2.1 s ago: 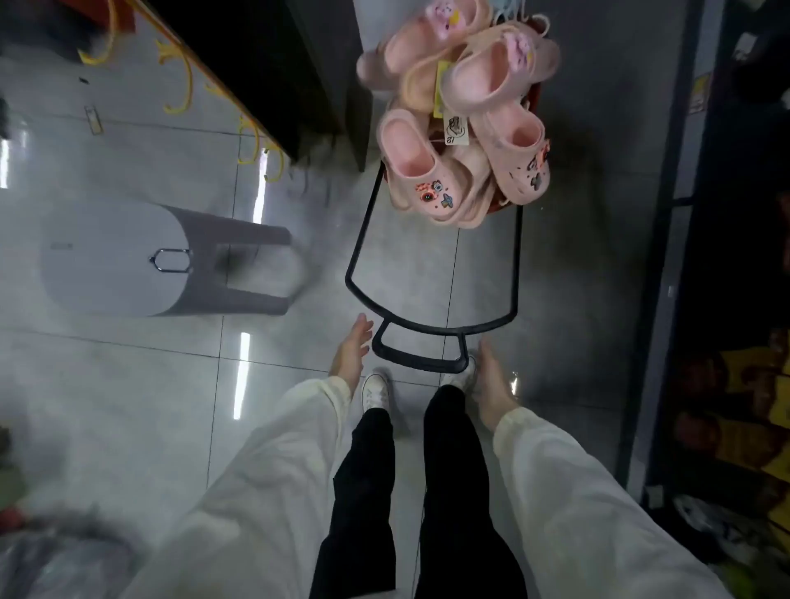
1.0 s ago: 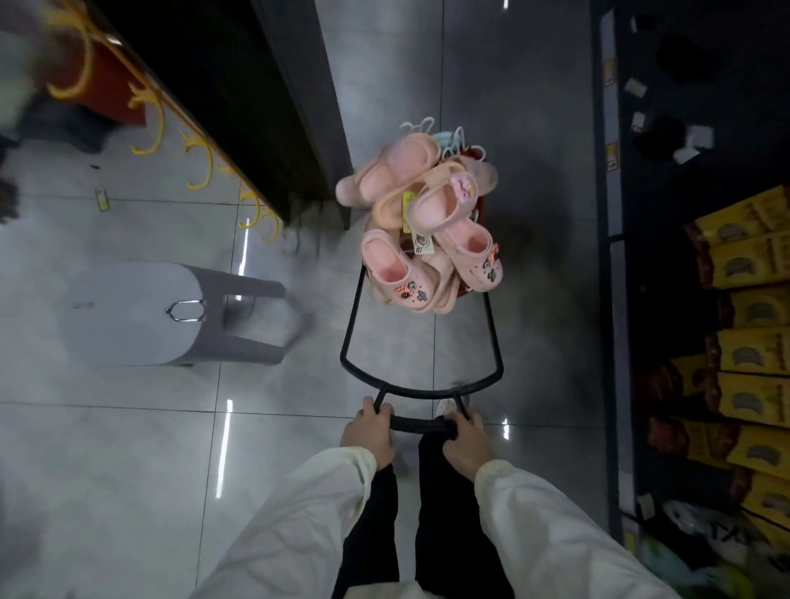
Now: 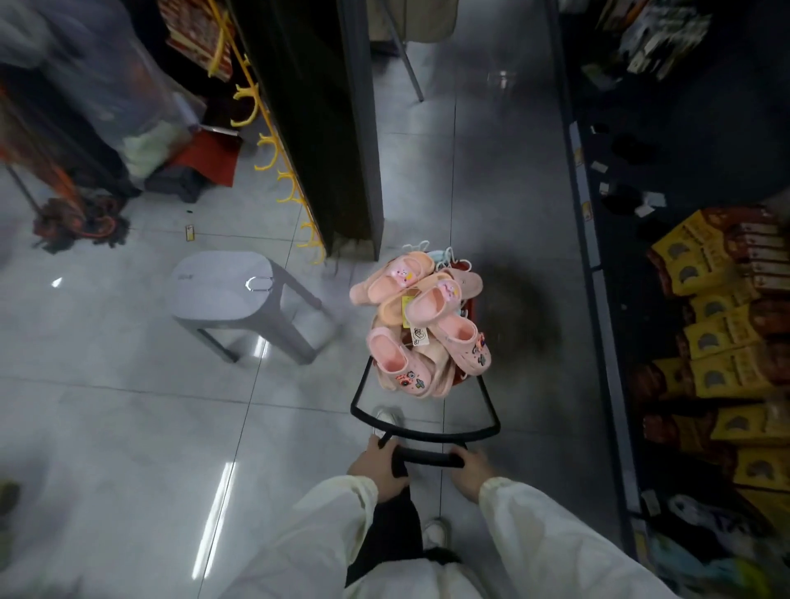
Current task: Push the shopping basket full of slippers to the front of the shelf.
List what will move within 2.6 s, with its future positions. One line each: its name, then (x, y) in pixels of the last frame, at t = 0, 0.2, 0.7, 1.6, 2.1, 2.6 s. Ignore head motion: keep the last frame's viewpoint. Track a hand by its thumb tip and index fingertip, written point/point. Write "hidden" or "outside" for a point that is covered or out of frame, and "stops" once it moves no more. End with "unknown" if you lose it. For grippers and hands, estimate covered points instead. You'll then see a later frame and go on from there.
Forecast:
red shopping basket with black handle: (426, 331) (430, 369) (432, 478) outside outside outside
left hand: (407, 478)/(401, 445) (414, 530)/(405, 491) outside outside outside outside
right hand: (452, 467)/(447, 457) (472, 523)/(460, 499) outside outside outside outside

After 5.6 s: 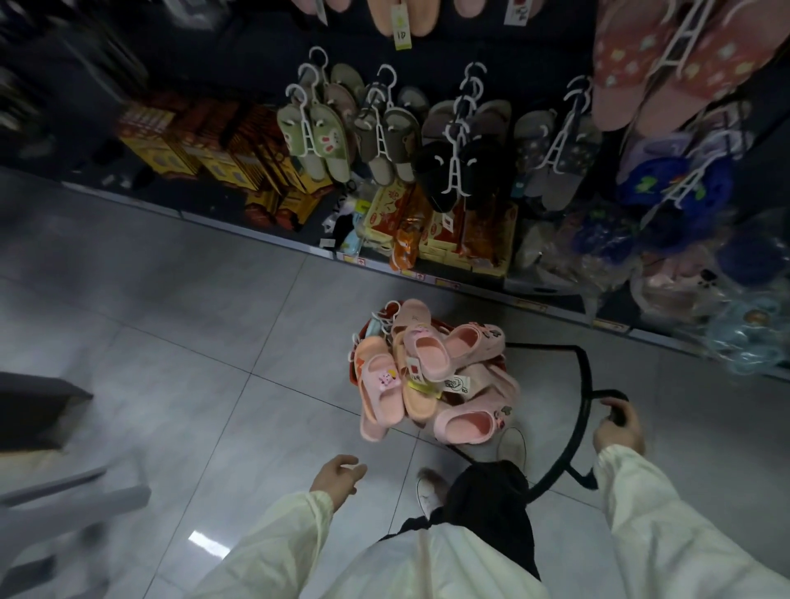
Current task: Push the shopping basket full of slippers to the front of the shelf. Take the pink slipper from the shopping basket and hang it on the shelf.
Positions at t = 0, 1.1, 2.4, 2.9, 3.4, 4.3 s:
red shopping basket with black handle: (430, 377) (419, 343) stops
pink cartoon slipper: (383, 385) (383, 385) (405, 389) (414, 411) (415, 417) (363, 386)
pink cartoon slipper: (427, 352) (427, 352) (427, 352) (417, 321) (414, 323) (389, 343)
pink clog with charms: (473, 420) (473, 420) (468, 339) (482, 349) stops
left hand: (364, 468)/(358, 465) (396, 359)/(389, 362) (365, 320)/(360, 324) (384, 347)/(374, 338) (402, 354)/(389, 334) (376, 341)/(362, 304)
right hand: (612, 430)/(601, 406) (584, 293)/(573, 281) (453, 327)/(467, 318) (419, 312)/(427, 299) (401, 318)/(404, 299) (371, 352)/(365, 326)

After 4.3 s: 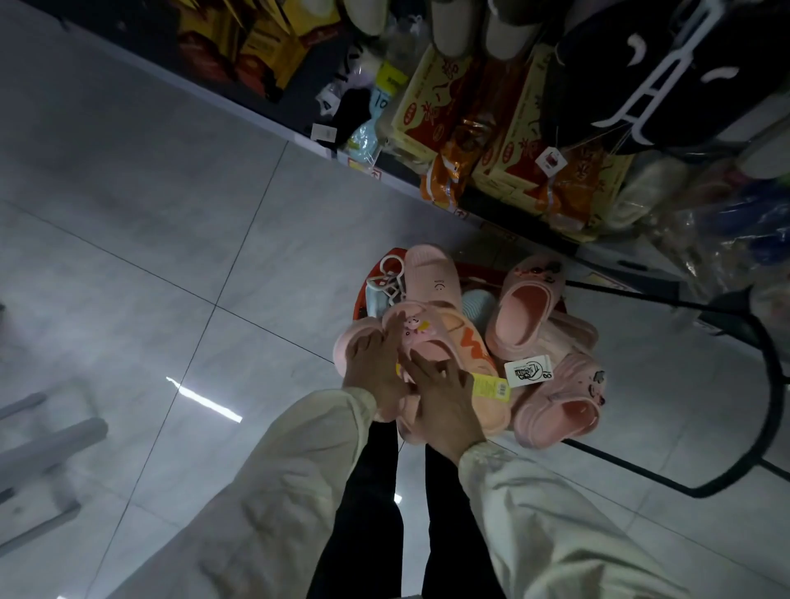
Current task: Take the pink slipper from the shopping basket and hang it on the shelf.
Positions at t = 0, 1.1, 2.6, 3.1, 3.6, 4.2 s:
pink cartoon slipper: (367, 358) (277, 409) (268, 422) (224, 429) outside hidden
pink cartoon slipper: (422, 352) (308, 365) (314, 396) (287, 392) (99, 316) hidden
white plastic hanger: hidden hidden (341, 349) (301, 331) hidden hidden
left hand: (416, 386)/(395, 311) (313, 374)/(284, 351) (309, 406)/(286, 378) (278, 400)/(249, 363) (52, 308)/(51, 257) unknown
right hand: (410, 418)/(401, 361) (329, 366)/(327, 353) (357, 351)/(336, 334) (312, 322)/(281, 314) unknown

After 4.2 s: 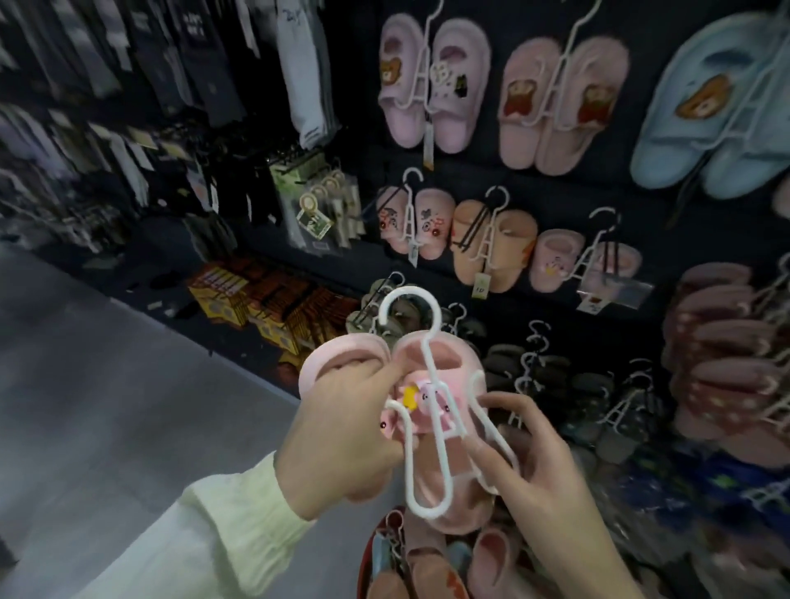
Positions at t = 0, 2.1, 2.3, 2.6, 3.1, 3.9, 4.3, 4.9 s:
pink cartoon slipper: (348, 401) hidden (449, 382) (447, 407) (453, 445) (442, 443) (445, 463) (452, 438)
pink cartoon slipper: (442, 426) hidden (556, 436) (565, 458) (552, 472) (551, 482) (556, 489) (563, 507)
white plastic hanger: (438, 408) hidden (531, 430) (536, 439) (530, 447) (533, 444) (529, 443) (536, 434)

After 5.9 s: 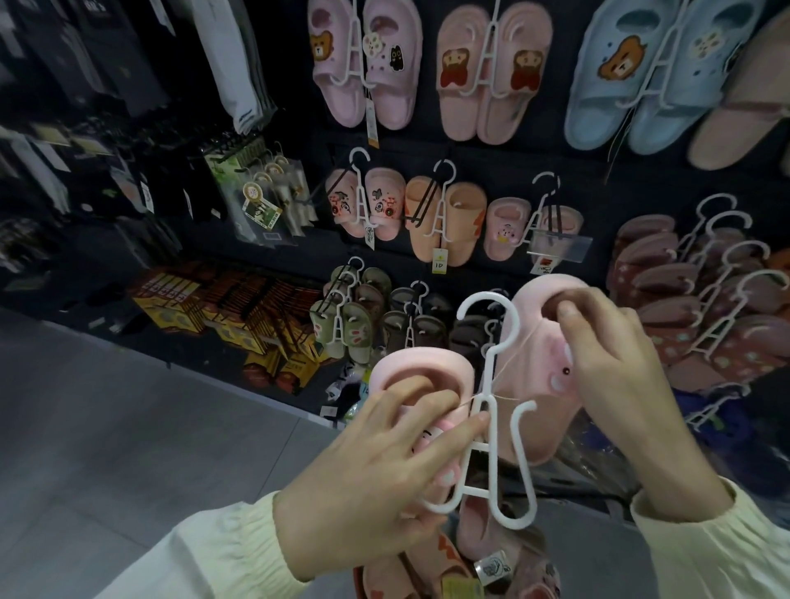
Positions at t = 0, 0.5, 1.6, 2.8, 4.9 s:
pink cartoon slipper: (422, 420) (391, 397) (448, 357) (503, 310) (501, 239)
pink cartoon slipper: (541, 364) (507, 348) (527, 384) (570, 329) (559, 244)
white plastic hanger: (485, 410) (452, 385) (492, 359) (538, 311) (534, 233)
left hand: (442, 509)/(475, 411) (417, 476)/(440, 395) (455, 408)/(481, 357) (512, 343)/(531, 308) (505, 286)/(514, 251)
right hand: (566, 304)/(537, 309) (504, 323)/(500, 297) (497, 441)/(528, 371) (554, 366)/(563, 318) (526, 278)/(536, 260)

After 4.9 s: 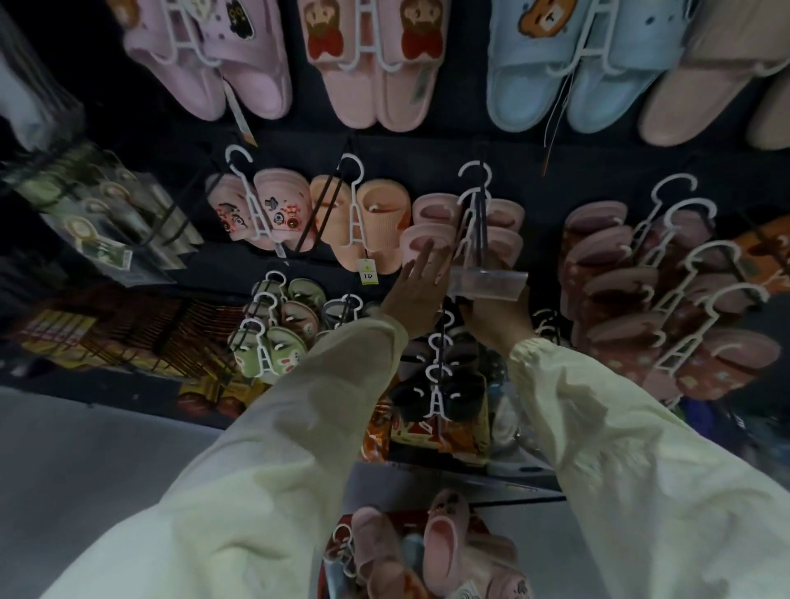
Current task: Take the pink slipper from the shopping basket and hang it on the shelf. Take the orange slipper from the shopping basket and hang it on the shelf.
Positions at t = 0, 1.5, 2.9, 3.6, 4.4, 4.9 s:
orange slipper with yellow tag: (395, 584) outside outside outside outside outside
white plastic hanger: hidden (341, 551) (341, 551) (341, 551) (327, 565) (333, 569)
left hand: (438, 309)/(445, 265) outside outside outside outside outside
right hand: (462, 300)/(472, 273) outside/(400, 566) outside outside/(323, 588) (337, 597)/(333, 595) (350, 589)/(344, 582)

